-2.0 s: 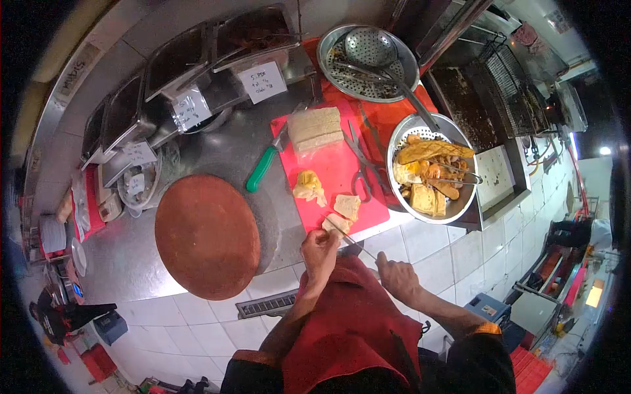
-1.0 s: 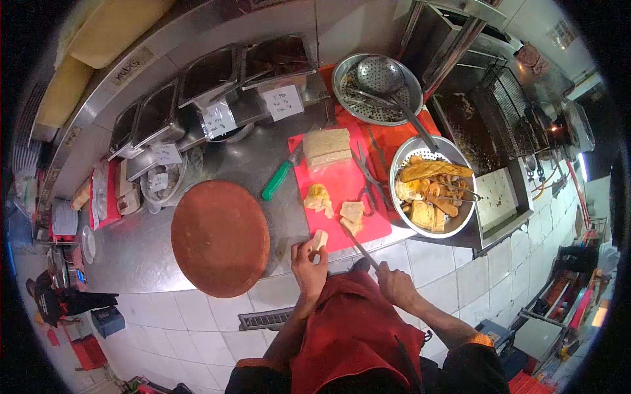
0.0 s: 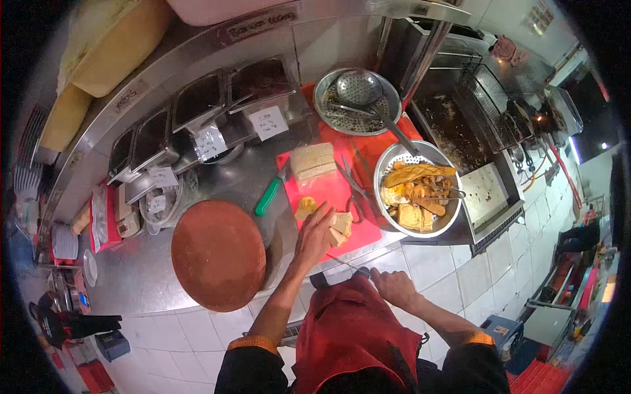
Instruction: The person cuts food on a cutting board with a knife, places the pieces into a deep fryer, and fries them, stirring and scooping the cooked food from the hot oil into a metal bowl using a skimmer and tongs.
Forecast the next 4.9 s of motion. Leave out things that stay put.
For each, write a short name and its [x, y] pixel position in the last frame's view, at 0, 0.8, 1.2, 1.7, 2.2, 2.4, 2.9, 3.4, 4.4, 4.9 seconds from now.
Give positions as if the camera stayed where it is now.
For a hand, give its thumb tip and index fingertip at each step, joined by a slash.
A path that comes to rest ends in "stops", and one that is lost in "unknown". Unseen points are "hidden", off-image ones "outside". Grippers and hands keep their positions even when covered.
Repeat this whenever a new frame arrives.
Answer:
red-handled knife: [357, 269] [367, 255] [366, 254] [361, 253] [359, 249] [366, 249] [366, 256] [360, 253] [379, 258] [369, 250]
left hand: [328, 228]/[331, 209] [336, 248]/[336, 235] [339, 247]/[341, 234] [338, 246]/[339, 236] [335, 259]/[322, 240] [335, 252]/[330, 233] [333, 239]/[331, 232] [332, 238]/[330, 231] [353, 239]/[348, 232] [347, 247]/[334, 234]
right hand: [377, 280]/[379, 275] [381, 276]/[388, 270] [379, 273]/[386, 269] [373, 270]/[377, 265] [368, 267]/[375, 261] [377, 266]/[384, 262] [379, 274]/[385, 270] [371, 271]/[377, 262] [391, 278]/[399, 273] [380, 267]/[387, 261]

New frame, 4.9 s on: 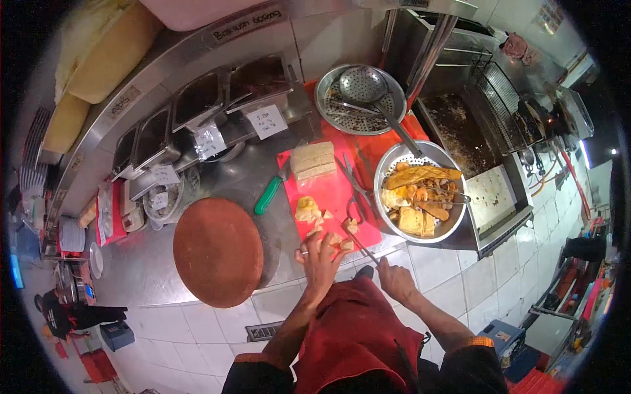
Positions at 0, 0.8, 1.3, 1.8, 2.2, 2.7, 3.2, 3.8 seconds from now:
red-handled knife: [368, 253] [353, 268] [353, 266] [396, 256] [370, 276] [371, 263] [358, 247] [378, 263]
fried tofu pieces: [340, 236] [330, 239] [329, 238] [348, 229] [351, 226] stops
yellow lump of fried food: [307, 210] [307, 210] [307, 210] [307, 210] [313, 210] [313, 237] [304, 242] [319, 236]
left hand: [344, 250]/[331, 236] [323, 260]/[317, 247] [316, 264]/[313, 253] [359, 241]/[335, 219] [322, 214]/[314, 195] [312, 250]/[314, 230] [308, 250]/[301, 235] [318, 245]/[326, 226]
right hand: [379, 271]/[386, 264] [371, 285]/[377, 278] [372, 280]/[376, 276] [407, 277]/[414, 270] [389, 289]/[389, 277] [390, 283]/[395, 272] [366, 266]/[372, 256] [384, 280]/[386, 262]

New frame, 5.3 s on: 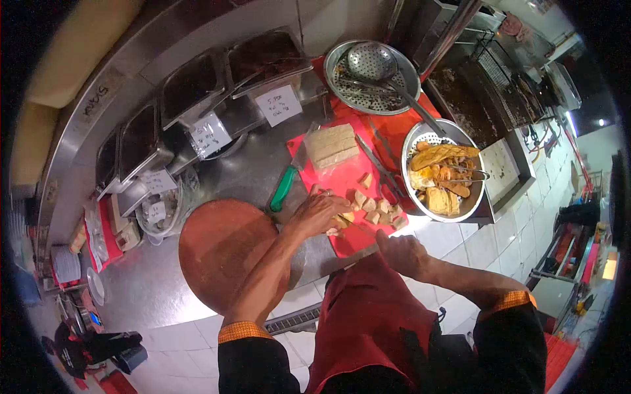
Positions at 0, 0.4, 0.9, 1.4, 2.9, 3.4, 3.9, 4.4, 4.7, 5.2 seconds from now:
red-handled knife: [363, 252] [363, 253] [368, 241] [409, 258] [418, 243] [409, 255] [388, 248] [387, 244] [393, 244] [373, 241]
yellow lump of fried food: [341, 219] [341, 217] [341, 216] [345, 231] [351, 217] [360, 236] [362, 236] [362, 237] [357, 230] [355, 228]
left hand: [339, 229]/[350, 211] [339, 227]/[352, 209] [340, 228]/[352, 208] [338, 239]/[345, 223] [361, 232]/[357, 206] [341, 238]/[346, 214] [358, 245]/[364, 231] [358, 245]/[365, 228] [363, 241]/[353, 222] [357, 241]/[349, 227]
right hand: [386, 247]/[386, 240] [383, 251]/[383, 241] [386, 254]/[386, 243] [432, 275]/[432, 268] [440, 258]/[438, 245] [433, 268]/[429, 257] [416, 257]/[417, 258] [410, 255]/[410, 249] [414, 266]/[415, 255] [396, 262]/[395, 253]

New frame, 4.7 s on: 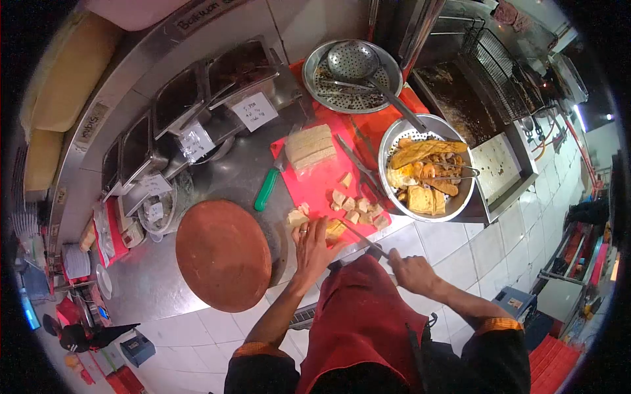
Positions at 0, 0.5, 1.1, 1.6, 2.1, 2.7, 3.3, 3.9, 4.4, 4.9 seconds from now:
red-handled knife: [373, 244] [353, 240] [358, 247] [354, 251] [350, 246] [366, 251] [348, 251] [357, 232] [354, 178] [356, 166]
fried tofu pieces: [358, 208] [358, 208] [358, 208] [358, 208] [358, 208] [358, 208] [358, 208] [351, 211] [342, 212] [346, 207]
yellow lump of fried food: [333, 230] [333, 227] [333, 225] [322, 229] [320, 226] [323, 233] [325, 233] [323, 230] hidden hidden
left hand: [340, 240]/[328, 221] [336, 240]/[327, 226] [305, 236]/[303, 219] [317, 241]/[312, 232] [314, 239]/[312, 232] [325, 243]/[316, 224] [329, 245]/[315, 230] [315, 237]/[308, 223] [316, 222]/[321, 202] [345, 230]/[334, 196]
right hand: [394, 267]/[396, 255] [376, 262]/[375, 253] [382, 264]/[382, 255] [385, 267]/[379, 256] [374, 251]/[366, 239] [388, 268]/[391, 256] [369, 270]/[371, 256] [371, 254]/[376, 239] [369, 205]/[371, 186] [372, 201]/[374, 188]

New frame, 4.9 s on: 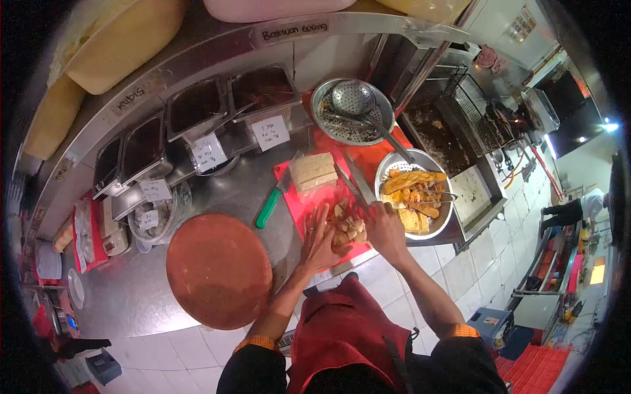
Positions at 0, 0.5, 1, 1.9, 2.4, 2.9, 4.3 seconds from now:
red-handled knife: [363, 187] [304, 217] [293, 233] [302, 257] stops
green-handled knife: [273, 199] [275, 194] [271, 222] [279, 248] stops
fried tofu pieces: [347, 226] [341, 226] [341, 226] [341, 225] [330, 197] [327, 197] [495, 110]
left hand: [346, 246]/[337, 215] [284, 217]/[272, 197] [277, 233]/[264, 219] [337, 233]/[318, 207] [329, 205]/[319, 188] [302, 195]/[317, 184] [495, 93]/[489, 90]
right hand: [372, 219]/[374, 207] [319, 251]/[318, 235] [303, 264]/[304, 252] [337, 260]/[358, 221] [324, 208]/[331, 185] [322, 200]/[332, 185] [507, 103]/[504, 103]

